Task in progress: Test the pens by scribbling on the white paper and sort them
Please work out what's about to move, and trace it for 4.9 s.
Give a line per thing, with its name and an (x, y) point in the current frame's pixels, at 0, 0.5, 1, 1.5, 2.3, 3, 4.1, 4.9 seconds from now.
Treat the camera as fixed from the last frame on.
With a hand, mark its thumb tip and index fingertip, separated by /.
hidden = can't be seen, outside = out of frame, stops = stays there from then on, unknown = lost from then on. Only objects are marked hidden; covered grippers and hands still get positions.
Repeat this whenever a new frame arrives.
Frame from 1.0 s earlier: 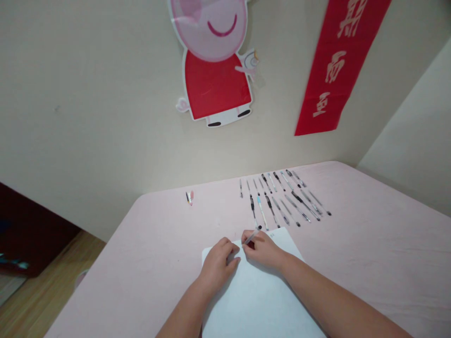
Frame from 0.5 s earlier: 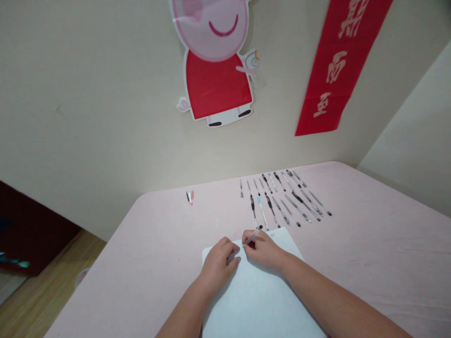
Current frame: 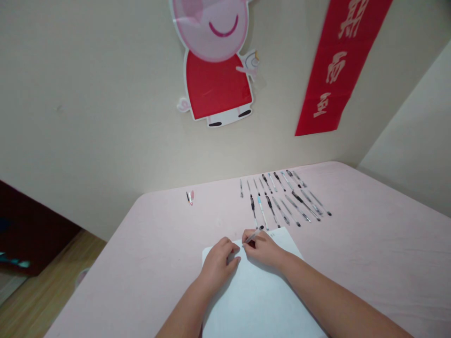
clear pen with black end: (254, 236) (256, 232) (257, 235) (253, 231) (249, 222) (237, 226) (236, 226) (229, 225)
left hand: (237, 259)/(239, 255) (236, 259)/(238, 256) (217, 230)/(223, 228) (214, 218)/(218, 215) unknown
right hand: (247, 246)/(244, 248) (247, 240)/(244, 241) (246, 234)/(237, 234) (245, 231)/(242, 233) (247, 231)/(239, 225) (243, 234)/(235, 223) (244, 233)/(235, 228) (241, 241)/(232, 235)

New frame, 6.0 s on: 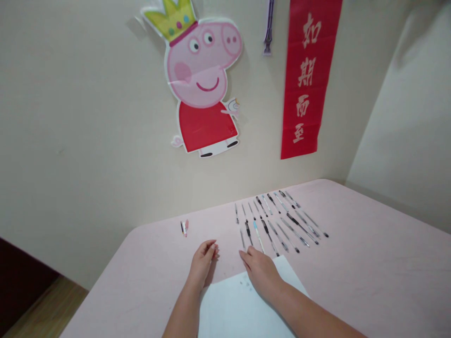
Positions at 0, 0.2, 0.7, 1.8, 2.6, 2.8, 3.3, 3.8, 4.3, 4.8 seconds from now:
white and pink pen: (184, 228) (184, 228) (184, 228) (184, 226) (201, 236) (211, 240) (213, 246) (211, 246) stops
black ink refill: (181, 226) (181, 226) (181, 226) (180, 225) hidden hidden hidden (215, 239) (211, 239) (210, 234)
translucent pink pen barrel: (187, 224) (187, 224) (187, 224) (188, 224) (205, 233) (216, 237) (217, 242) stops
left hand: (217, 244)/(217, 242) (218, 245)/(217, 242) (219, 246)/(218, 244) (191, 230)/(189, 223) (204, 243)/(207, 233) (214, 251)/(221, 240) (212, 255)/(213, 238) (205, 255)/(210, 249) (201, 255)/(206, 253) (202, 251)/(206, 246)

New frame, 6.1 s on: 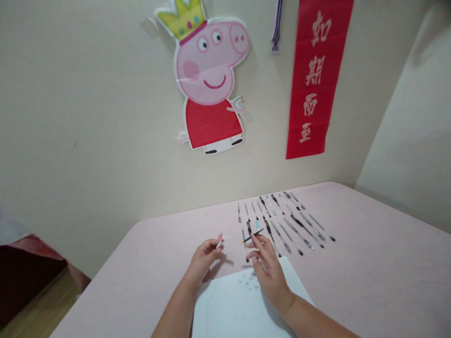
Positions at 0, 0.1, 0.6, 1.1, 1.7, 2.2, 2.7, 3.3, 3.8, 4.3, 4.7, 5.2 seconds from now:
white and pink pen: (221, 244) (221, 245) (224, 247) (224, 249) (228, 250) (228, 251) (220, 246) (213, 242) (216, 248) (216, 244) (218, 246) (219, 246)
black ink refill: (253, 236) (256, 234) (250, 236) (249, 237) (241, 241) (240, 241) (230, 238) (221, 234) (221, 236) (223, 237) (227, 240) (228, 241)
translucent pink pen barrel: (219, 238) (219, 238) (219, 238) (218, 238) (218, 238) (218, 239) hidden hidden (233, 244) (248, 235) stops
left hand: (223, 249)/(221, 247) (224, 251)/(222, 247) (226, 255)/(226, 250) (226, 255)/(227, 250) (234, 258)/(233, 253) (233, 256)/(235, 257) unknown
right hand: (255, 256)/(250, 236) (256, 257)/(254, 235) (252, 259)/(249, 237) (252, 260)/(247, 238) (245, 268)/(238, 244) (244, 269)/(236, 245) (243, 273)/(231, 252) (242, 277)/(229, 256) (244, 267)/(235, 244) (251, 255)/(251, 231) stops

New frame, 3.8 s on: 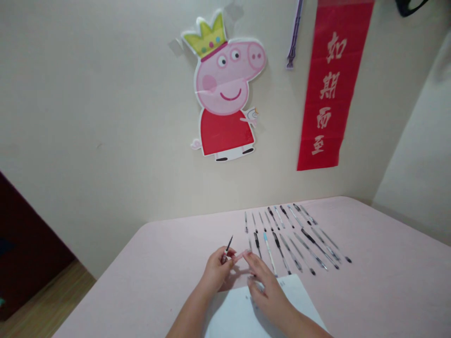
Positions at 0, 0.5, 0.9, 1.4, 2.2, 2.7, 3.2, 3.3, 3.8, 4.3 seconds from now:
white and pink pen: (223, 258) (223, 253) (225, 255) (226, 256) (235, 260) (235, 260) (235, 259) (235, 259) (238, 260) (239, 262)
black ink refill: (228, 245) (230, 246) (234, 250) (236, 251) (240, 257) hidden hidden hidden hidden hidden
translucent pink pen barrel: (240, 255) (257, 247) (255, 245) (255, 246) (245, 254) (244, 255) (243, 255) (243, 255) (248, 260) (248, 263)
left hand: (236, 259)/(235, 257) (229, 252)/(230, 257) (230, 255)/(231, 260) (231, 256)/(233, 261) (238, 261)/(240, 268) (239, 262)/(241, 267) (237, 260)/(242, 253) (237, 260)/(241, 254) (238, 263)/(242, 257) (236, 263)/(243, 258)
right hand: (252, 282)/(243, 256) (260, 269)/(260, 244) (260, 269)/(262, 243) (260, 269)/(260, 243) (255, 279)/(251, 248) (254, 280)/(249, 249) (254, 277)/(248, 252) (254, 276)/(248, 252) (257, 263)/(254, 251) (254, 264)/(252, 265)

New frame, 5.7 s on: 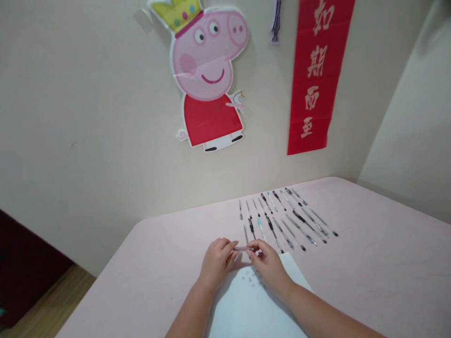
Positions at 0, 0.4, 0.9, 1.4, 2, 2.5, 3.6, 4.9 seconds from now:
translucent pink pen barrel: (242, 249) (243, 251) (242, 249) (241, 248) (241, 248) (241, 249) (242, 248) (243, 238)
right hand: (247, 250)/(245, 249) (248, 246)/(252, 262) (247, 250)/(245, 251) (247, 250)/(245, 247) (247, 248)/(247, 249) (248, 248)/(248, 254) (247, 247)/(246, 247) (246, 252)/(244, 245)

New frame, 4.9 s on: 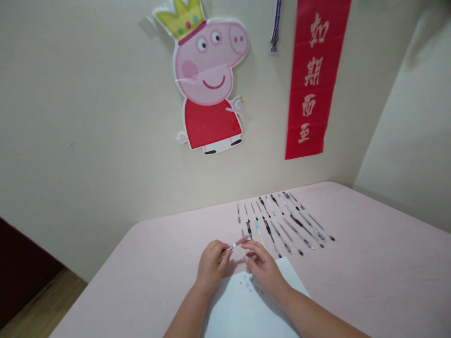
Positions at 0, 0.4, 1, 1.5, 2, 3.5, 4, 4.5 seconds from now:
white and pink pen: (231, 248) (234, 250) (235, 249) (236, 248) (245, 253) (258, 269) stops
translucent pink pen barrel: (242, 241) (247, 242) (252, 237) (253, 237) (261, 241) hidden hidden hidden
left hand: (231, 250)/(232, 252) (234, 253)/(234, 252) (234, 255)/(233, 257) (232, 252)/(236, 252) (232, 259)/(234, 250) (232, 304)/(239, 295) stops

